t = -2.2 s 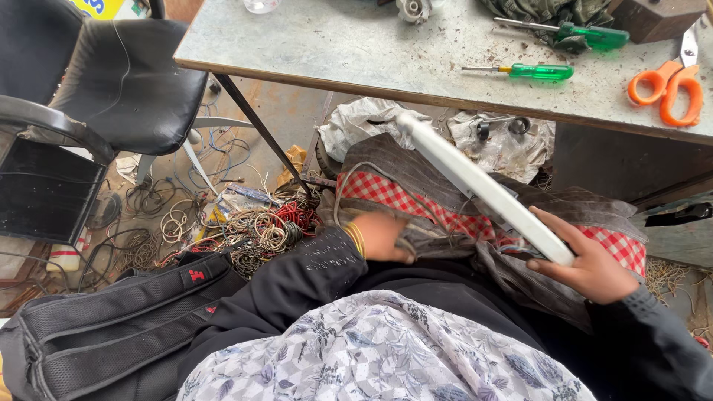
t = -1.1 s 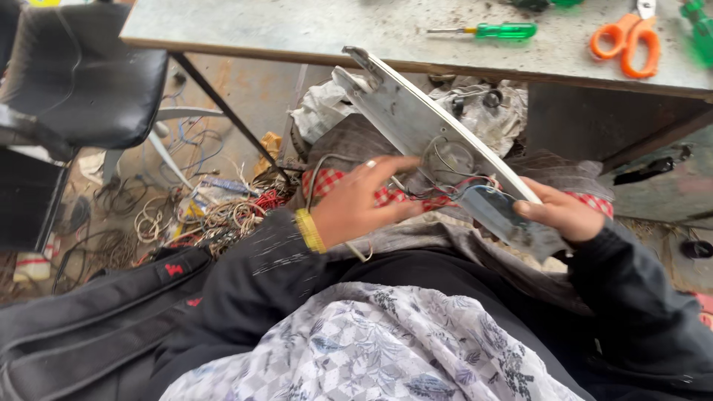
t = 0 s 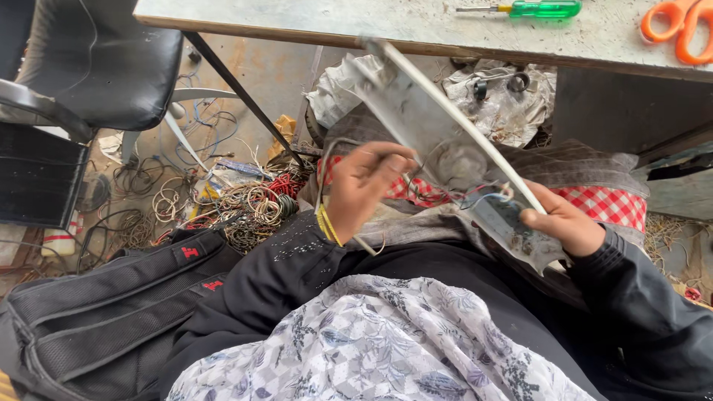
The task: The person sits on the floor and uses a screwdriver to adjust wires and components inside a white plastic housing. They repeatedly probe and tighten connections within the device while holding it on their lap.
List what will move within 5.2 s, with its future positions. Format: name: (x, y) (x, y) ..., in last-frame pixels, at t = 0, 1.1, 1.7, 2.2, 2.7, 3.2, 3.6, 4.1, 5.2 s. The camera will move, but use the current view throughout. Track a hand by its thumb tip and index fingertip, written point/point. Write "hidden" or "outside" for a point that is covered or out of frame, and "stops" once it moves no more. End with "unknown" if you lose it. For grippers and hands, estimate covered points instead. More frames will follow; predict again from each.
white plastic housing with wires: (451, 150) (401, 127) (415, 119) (390, 116) (389, 111) (379, 120) (357, 120) (361, 120) (366, 125)
green screwdriver with yellow collar: (519, 9) (519, 9) (519, 9) (519, 9) (519, 9) (525, 38) (443, 203) (438, 202) (456, 201)
left hand: (396, 164)/(404, 155) (427, 186)/(397, 126) (424, 196)/(418, 136) (386, 179)/(416, 147) (390, 169)/(405, 133) (368, 174)/(394, 132) (349, 179)/(394, 144) (350, 179)/(395, 140) (356, 187)/(401, 139)
right hand: (523, 215)/(507, 180) (459, 210)/(430, 190) (460, 210)/(434, 190) (443, 221)/(417, 197) (507, 98)/(489, 74) (542, 56)/(545, 56) (458, 221)/(436, 205) (454, 218)/(430, 204) (472, 210)/(446, 204)

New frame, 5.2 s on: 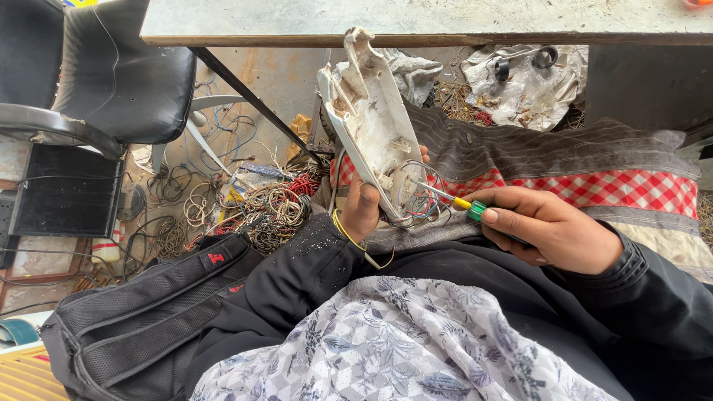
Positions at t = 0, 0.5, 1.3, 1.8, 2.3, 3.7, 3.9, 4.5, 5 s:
white plastic housing with wires: (373, 131) (375, 132) (390, 139) (365, 147) (331, 163) (291, 175) (287, 175) (285, 185) (281, 185)
green screwdriver with yellow collar: (471, 208) (472, 206) (472, 200) (469, 186) (511, 50) outside stops
green-handled screwdriver: hidden hidden hidden hidden outside hidden outside (364, 199) (372, 240)
left hand: (365, 197)/(412, 142) (367, 198)/(413, 144) (393, 209)/(399, 153) (370, 205)/(371, 152) (335, 201)/(341, 162) (296, 194)/(308, 173) (285, 198)/(303, 169) (272, 226)/(315, 180) (273, 243)/(322, 180)
right hand: (492, 213)/(463, 208) (493, 211)/(465, 207) (489, 222)/(467, 190) (471, 204)/(466, 180) (530, 77)/(510, 52) outside outside (405, 200)/(384, 186) (406, 228)/(386, 228)

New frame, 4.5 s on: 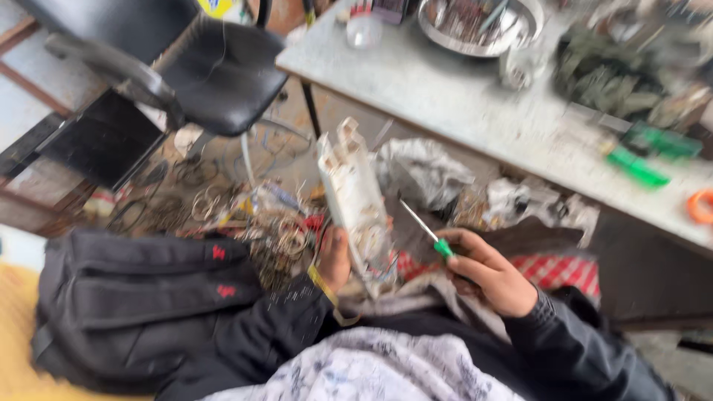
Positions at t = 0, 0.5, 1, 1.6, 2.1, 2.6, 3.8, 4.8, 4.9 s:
white plastic housing with wires: (356, 203) (361, 202) (364, 203) (368, 215) (392, 221) (387, 209) (389, 212) (372, 202) (373, 203)
green-handled screwdriver: (439, 243) (429, 279) (433, 281) (443, 286) (447, 276) (453, 268) (466, 277) (433, 297) (434, 297)
left hand: (338, 231)/(376, 209) (341, 245)/(386, 212) (343, 246)/(381, 211) (359, 265)/(389, 222) (383, 274)/(396, 223) (381, 262)/(394, 225) (382, 264)/(395, 227) (359, 251)/(392, 220) (360, 252)/(392, 221)
right hand: (451, 259)/(435, 240) (442, 282)/(421, 276) (447, 281)/(422, 283) (453, 279)/(425, 293) (465, 298)/(450, 273) (461, 283)/(450, 261) (461, 288)/(460, 264) (440, 292)/(425, 305) (440, 292)/(421, 303)

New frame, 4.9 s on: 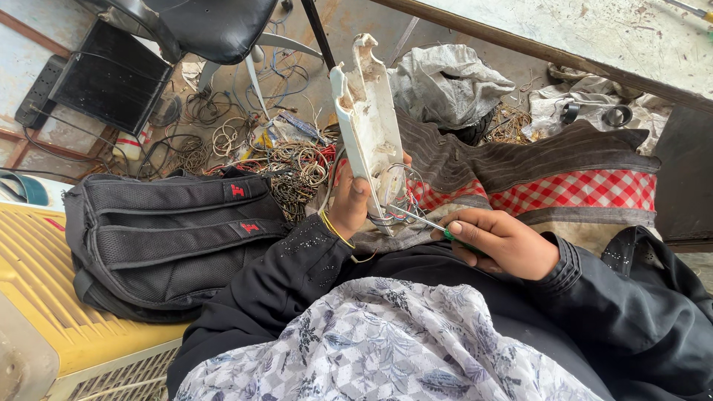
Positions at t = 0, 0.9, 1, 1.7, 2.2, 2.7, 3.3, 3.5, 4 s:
white plastic housing with wires: (371, 131) (384, 146) (384, 143) (386, 136) (379, 133) (375, 130) (372, 129) (360, 127) (361, 128)
green-handled screwdriver: (444, 232) (440, 228) (437, 227) (442, 216) (446, 213) (454, 222) (462, 207) (465, 200) (452, 208)
left hand: (357, 189)/(399, 151) (371, 202)/(407, 161) (373, 199)/(406, 161) (379, 189)/(398, 147) (376, 187)/(404, 154) (371, 184)/(403, 154) (363, 184)/(396, 146) (350, 178)/(388, 137) (347, 180)/(392, 139)
right hand: (457, 226)/(437, 239) (452, 250)/(438, 225) (453, 252)/(435, 224) (468, 239)/(446, 210) (471, 240)/(453, 212) (460, 239)/(461, 218) (467, 224)/(469, 204) (467, 205)/(462, 197) (458, 205)/(442, 215)

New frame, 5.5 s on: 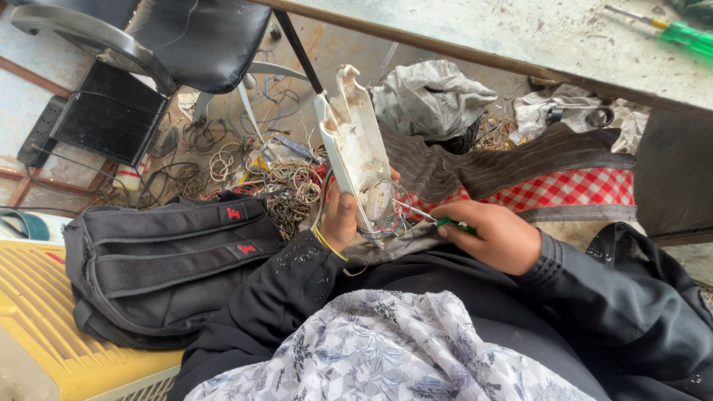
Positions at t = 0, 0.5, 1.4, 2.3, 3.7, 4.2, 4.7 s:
white plastic housing with wires: (358, 153) (343, 148) (347, 150) (351, 146) (335, 144) stops
left hand: (343, 204)/(384, 162) (326, 196)/(380, 156) (335, 202)/(381, 157) (344, 197)/(380, 157) (314, 192)/(380, 157) stops
right hand: (442, 233)/(432, 213) (439, 230)/(430, 219) (445, 222)/(432, 226) (453, 228)/(430, 206) (445, 232)/(428, 224) stops

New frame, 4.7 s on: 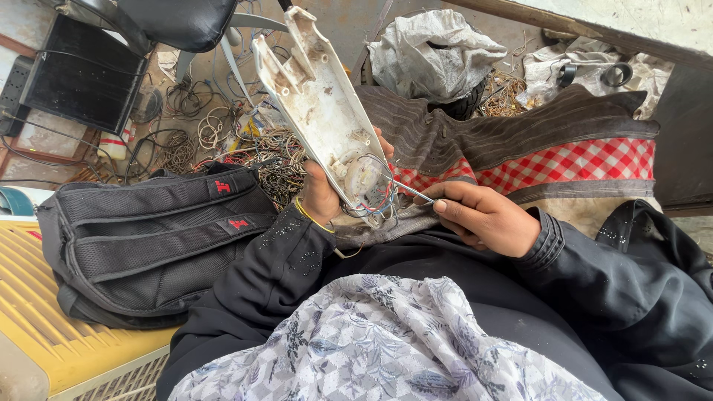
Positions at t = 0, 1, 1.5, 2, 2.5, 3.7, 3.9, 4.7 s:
white plastic housing with wires: (323, 115) (346, 122) (350, 122) (311, 117) (318, 111) (345, 94) (341, 88) (351, 76)
green-handled screwdriver: (433, 202) (423, 190) (435, 192) (445, 191) hidden (463, 228) (468, 224) (447, 207)
left hand: (303, 172)/(376, 131) (322, 178)/(377, 136) (326, 177)/(381, 136) (281, 158)/(359, 127) (294, 164)/(371, 127) (309, 130)/(393, 112) (301, 120)/(392, 106) (310, 106)/(403, 101)
right hand: (441, 205)/(419, 201) (455, 220)/(423, 177) (439, 207)/(433, 184) (450, 187)/(431, 196) (429, 215)/(393, 172) (457, 240)/(456, 211) (470, 238)/(467, 211) (452, 221)/(435, 200)

